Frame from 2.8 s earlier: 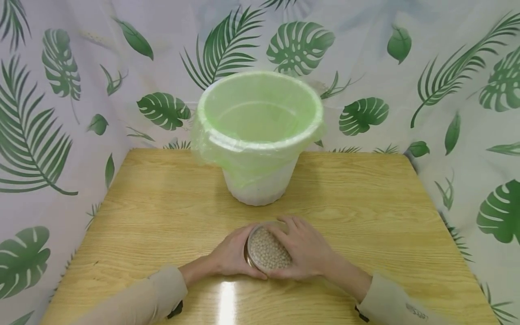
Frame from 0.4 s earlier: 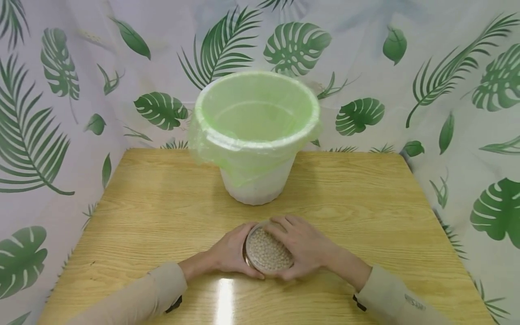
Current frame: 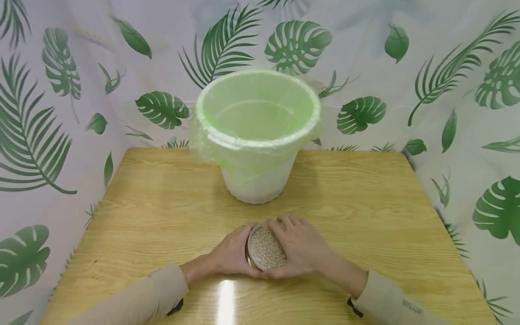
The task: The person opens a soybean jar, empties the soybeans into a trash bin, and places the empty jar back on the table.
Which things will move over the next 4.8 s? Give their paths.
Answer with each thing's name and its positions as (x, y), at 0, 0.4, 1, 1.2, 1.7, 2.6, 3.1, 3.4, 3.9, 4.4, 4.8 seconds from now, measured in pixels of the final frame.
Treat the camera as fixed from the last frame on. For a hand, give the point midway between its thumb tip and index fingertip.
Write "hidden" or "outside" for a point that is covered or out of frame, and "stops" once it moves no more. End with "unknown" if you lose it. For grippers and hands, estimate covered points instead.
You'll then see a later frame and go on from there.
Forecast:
clear round plastic jar: (270, 250) (271, 250) (272, 249) (272, 249) (272, 249) (259, 242) (246, 228) (242, 212) (236, 170) (227, 114) (234, 86)
translucent round plastic lid: (271, 245) (274, 240) (320, 227) (325, 227) (325, 231) stops
yellow soybeans: (268, 248) (271, 248) (272, 249) (272, 248) (272, 248) (258, 241) (245, 227) (242, 212) (235, 170) (226, 114) (232, 88)
left hand: (272, 241) (272, 241) (273, 242) (273, 242) (275, 241) (263, 235) (251, 224) (248, 211) (241, 172) (231, 119) (239, 92)
right hand: (273, 239) (279, 236) (319, 223) (323, 222) (323, 225) (322, 217) (320, 187) (319, 165) (303, 141) stops

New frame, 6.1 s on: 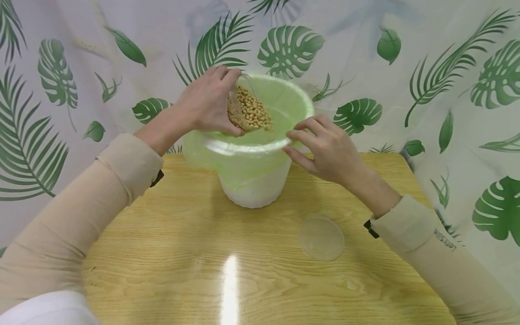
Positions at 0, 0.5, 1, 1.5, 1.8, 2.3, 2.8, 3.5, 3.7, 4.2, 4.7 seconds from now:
clear round plastic jar: (242, 105) (241, 99) (240, 96) (239, 94) (238, 92) (236, 92) (235, 92) (230, 83) stops
yellow soybeans: (247, 108) (249, 107) (247, 105) (246, 106) (245, 106) (244, 109) (241, 111) (238, 114) (234, 112) hidden hidden
left hand: (251, 108) (253, 105) (251, 104) (250, 103) (249, 101) (247, 102) (246, 102) (245, 92) (245, 91) (248, 91) (252, 86)

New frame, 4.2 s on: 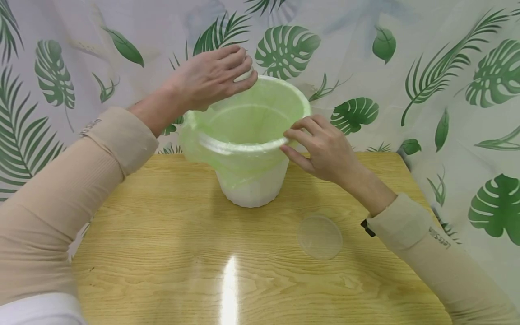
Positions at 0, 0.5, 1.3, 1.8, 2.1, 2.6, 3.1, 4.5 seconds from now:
clear round plastic jar: (227, 82) (227, 85) (223, 86) (223, 82) (216, 80) (214, 105) (225, 159) (265, 251)
left hand: (245, 91) (249, 86) (239, 97) (234, 92) (225, 91) (222, 113) (232, 164) (268, 244)

